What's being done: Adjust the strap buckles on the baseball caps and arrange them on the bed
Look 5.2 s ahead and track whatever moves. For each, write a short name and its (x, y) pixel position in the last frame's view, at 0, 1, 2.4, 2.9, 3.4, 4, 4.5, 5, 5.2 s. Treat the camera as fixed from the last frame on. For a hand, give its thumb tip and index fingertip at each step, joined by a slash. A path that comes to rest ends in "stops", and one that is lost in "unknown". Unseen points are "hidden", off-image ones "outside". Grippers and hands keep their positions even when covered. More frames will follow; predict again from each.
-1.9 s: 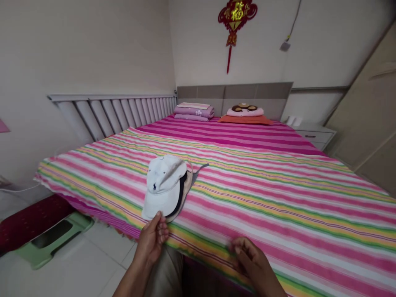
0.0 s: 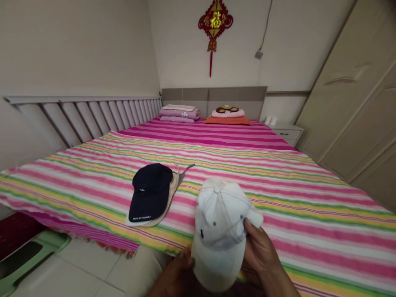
pale blue baseball cap with polo logo: (223, 229) (227, 258) (226, 292) outside (210, 283) (219, 288) outside stops
left hand: (195, 260)/(202, 250) (201, 218)/(201, 221) (211, 233)/(224, 224) (232, 261)/(224, 253) (226, 256)/(223, 245) (228, 259)/(231, 248) (222, 257)/(224, 243) (224, 263)/(223, 245) (225, 269)/(223, 245)
right hand: (244, 218)/(235, 203) (270, 263)/(244, 243) (295, 272)/(279, 265) (281, 275)/(273, 286) (243, 265)/(237, 266) (237, 250)/(237, 257) (244, 246)/(244, 271) (236, 249)/(238, 272) (235, 250)/(238, 274)

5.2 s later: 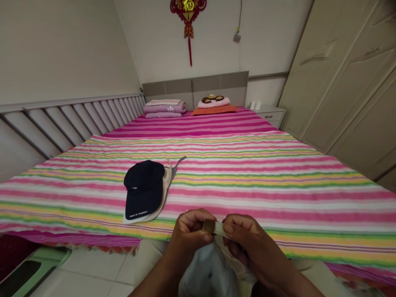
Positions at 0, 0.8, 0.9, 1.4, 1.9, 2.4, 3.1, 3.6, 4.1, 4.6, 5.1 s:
pale blue baseball cap with polo logo: (213, 267) (210, 276) (211, 276) (210, 277) (212, 278) (210, 285) (210, 284) (211, 285) (210, 287) (211, 292) (210, 290)
left hand: (214, 239)/(213, 221) (216, 248)/(220, 221) (217, 249)/(221, 221) (214, 244)/(211, 223) (209, 241)/(206, 225) (208, 251)/(209, 234) (201, 235)/(203, 233) (200, 236)/(202, 242) (208, 250)/(203, 244) (210, 266)/(208, 247) (198, 243)/(209, 244)
right hand: (223, 222)/(227, 242) (222, 227)/(229, 243) (221, 228)/(230, 246) (218, 231)/(226, 240) (221, 234)/(223, 244) (217, 236)/(215, 252) (213, 239)/(221, 250) (225, 246)/(233, 261) (216, 248)/(225, 262) (213, 250)/(219, 264) (214, 251)/(221, 264)

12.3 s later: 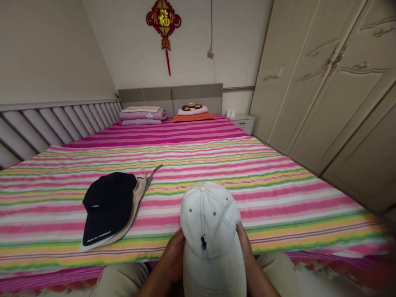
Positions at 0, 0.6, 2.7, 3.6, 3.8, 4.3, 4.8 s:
pale blue baseball cap with polo logo: (210, 231) (220, 224) (248, 179) (243, 183) stops
dark navy baseball cap: (110, 205) (110, 205) (110, 205) (110, 205) (110, 205) (108, 201) (106, 187)
left hand: (194, 226)/(207, 226) (206, 214)/(219, 214) (217, 215)/(217, 213) (85, 236)/(80, 237) (86, 253)/(85, 252) (84, 238)/(83, 237) (95, 227)/(91, 216)
right hand: (237, 213)/(219, 212) (254, 217)/(235, 212) (268, 200)/(273, 200) (214, 234)/(212, 226) (207, 236)/(206, 227) (207, 237)/(206, 229) (206, 238)/(206, 231)

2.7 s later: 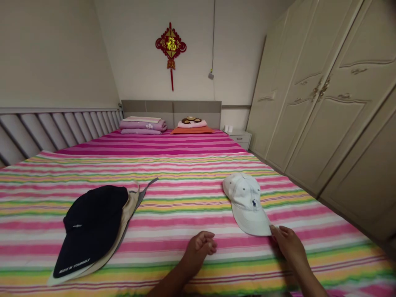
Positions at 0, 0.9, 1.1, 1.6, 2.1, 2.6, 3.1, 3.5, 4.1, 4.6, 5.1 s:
dark navy baseball cap: (94, 225) (94, 225) (94, 225) (93, 220) (93, 203) (175, 244) (175, 276) (175, 282) (173, 288) outside outside
left hand: (214, 241)/(213, 238) (57, 265)/(51, 267) (54, 288)/(54, 286) (56, 267)/(55, 267) (72, 254)/(69, 240) outside/(148, 289) (128, 279)/(146, 265) outside/(143, 272) (116, 269)/(130, 261) (134, 266)/(145, 256) (143, 283)/(152, 266)
right hand: (269, 225)/(274, 225) (209, 266)/(207, 254) (201, 268)/(201, 256) (201, 269)/(201, 258) (200, 270)/(201, 260) (196, 227)/(187, 219) (196, 252)/(190, 242) (208, 265)/(203, 258) (208, 265)/(203, 258) (207, 279)/(202, 278) (205, 269)/(192, 260)

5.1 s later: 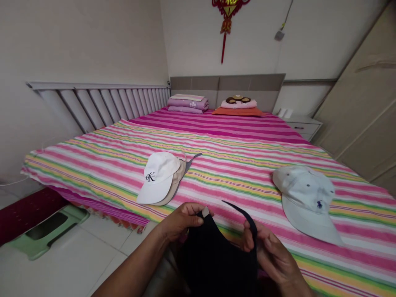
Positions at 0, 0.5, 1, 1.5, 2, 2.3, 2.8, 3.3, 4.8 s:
dark navy baseball cap: (218, 257) (222, 267) (221, 266) (222, 269) (219, 267) (219, 268) (220, 270) (219, 272) (218, 275)
left hand: (205, 223)/(210, 215) (219, 222)/(223, 223) (226, 231)/(223, 224) (217, 227)/(218, 219) (213, 223)/(216, 219) (213, 223)/(215, 219) (212, 226)/(215, 221) (213, 231)/(216, 224) (215, 232)/(216, 226)
right hand: (264, 236)/(245, 225) (247, 219)/(240, 232) (226, 227)/(230, 236) (234, 219)/(235, 237) (231, 232)/(235, 243) (229, 234)/(234, 245) (227, 236)/(230, 246) (225, 233)/(225, 242) (222, 235)/(227, 241)

